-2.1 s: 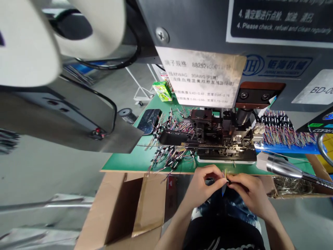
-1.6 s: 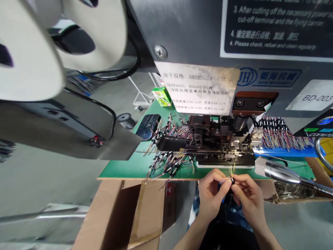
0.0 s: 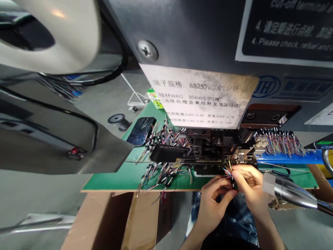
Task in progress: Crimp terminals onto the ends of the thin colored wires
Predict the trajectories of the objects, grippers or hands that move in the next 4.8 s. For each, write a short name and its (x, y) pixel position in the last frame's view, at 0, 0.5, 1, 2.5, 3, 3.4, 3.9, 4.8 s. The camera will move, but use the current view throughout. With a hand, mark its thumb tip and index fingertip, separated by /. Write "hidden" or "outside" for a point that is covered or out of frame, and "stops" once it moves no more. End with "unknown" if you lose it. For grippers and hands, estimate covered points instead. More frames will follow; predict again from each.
thin colored wire bundle with black sleeve: (233, 183) (231, 184) (232, 184) (232, 184) (231, 185) (231, 189) (231, 185) (230, 183)
left hand: (237, 190)/(236, 191) (234, 193)/(234, 193) (239, 196)/(234, 196) (237, 195)/(234, 193) (236, 195)/(232, 194) (237, 204)/(229, 202) (236, 195)/(232, 194) (232, 190)/(232, 191)
right hand: (232, 171)/(228, 170) (232, 175)/(228, 173) (233, 175)/(229, 173) (233, 173)/(229, 171) (233, 173)/(228, 171) (233, 177)/(231, 177) (232, 171)/(228, 169) (232, 173)/(228, 170)

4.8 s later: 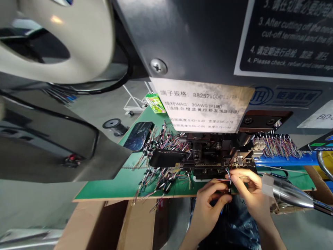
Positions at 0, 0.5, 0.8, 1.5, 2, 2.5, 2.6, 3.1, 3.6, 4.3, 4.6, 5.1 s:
thin colored wire bundle with black sleeve: (229, 187) (229, 186) (229, 186) (232, 187) (230, 185) (229, 187) (229, 190) (231, 200) (230, 206) (230, 202) (230, 191) (230, 185)
left hand: (232, 194)/(232, 195) (231, 194)/(232, 194) (229, 195)/(231, 194) (231, 194)/(233, 194) (229, 191)/(233, 190) (229, 193)/(231, 194) (230, 196)/(230, 198) (233, 205)/(235, 205) (233, 212)/(236, 212) (233, 209)/(232, 213) (231, 196)/(232, 199) (227, 188)/(232, 188)
right hand: (231, 176)/(227, 174) (231, 176)/(227, 174) (232, 176)/(228, 173) (234, 178)/(229, 176) (232, 176)/(228, 173) (232, 178)/(227, 177) (231, 182)/(226, 182) (234, 199)/(230, 198) (237, 203)/(236, 199) (234, 192)/(233, 190) (233, 181)/(229, 179) (234, 179)/(229, 178)

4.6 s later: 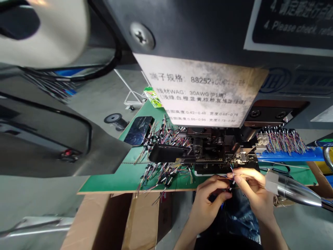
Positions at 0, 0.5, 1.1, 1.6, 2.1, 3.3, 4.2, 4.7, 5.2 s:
thin colored wire bundle with black sleeve: (232, 185) (231, 180) (230, 180) (230, 180) (231, 183) (229, 179) (230, 179) (230, 178) (228, 184)
left hand: (232, 191)/(233, 194) (228, 183)/(233, 183) (226, 180)/(231, 180) (225, 181)/(231, 181) (229, 185)/(232, 188) (225, 180)/(230, 181) (225, 181)/(230, 183) (225, 182)/(231, 183) (224, 187)/(227, 192)

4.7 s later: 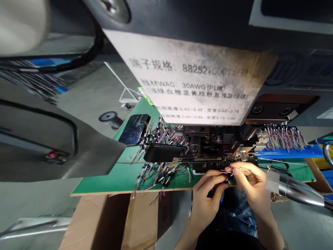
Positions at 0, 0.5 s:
left hand: (224, 181)/(230, 181) (223, 186)/(226, 191)
right hand: (231, 170)/(227, 167) (231, 175)/(230, 177)

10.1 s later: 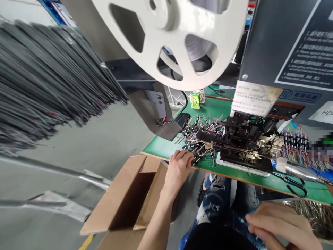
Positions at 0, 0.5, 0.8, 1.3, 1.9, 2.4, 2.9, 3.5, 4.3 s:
thin colored wire bundle with black sleeve: hidden (184, 162) (174, 153) (216, 179) (257, 179) (255, 187) (259, 185) (250, 182) (248, 180)
left hand: (192, 156)/(194, 159) (186, 156)/(190, 158) (171, 152)/(176, 153) (208, 179)/(217, 185) (247, 175)/(244, 157) (253, 177)/(250, 180) (258, 180)/(253, 184) (254, 175)/(246, 180) (252, 171)/(245, 176)

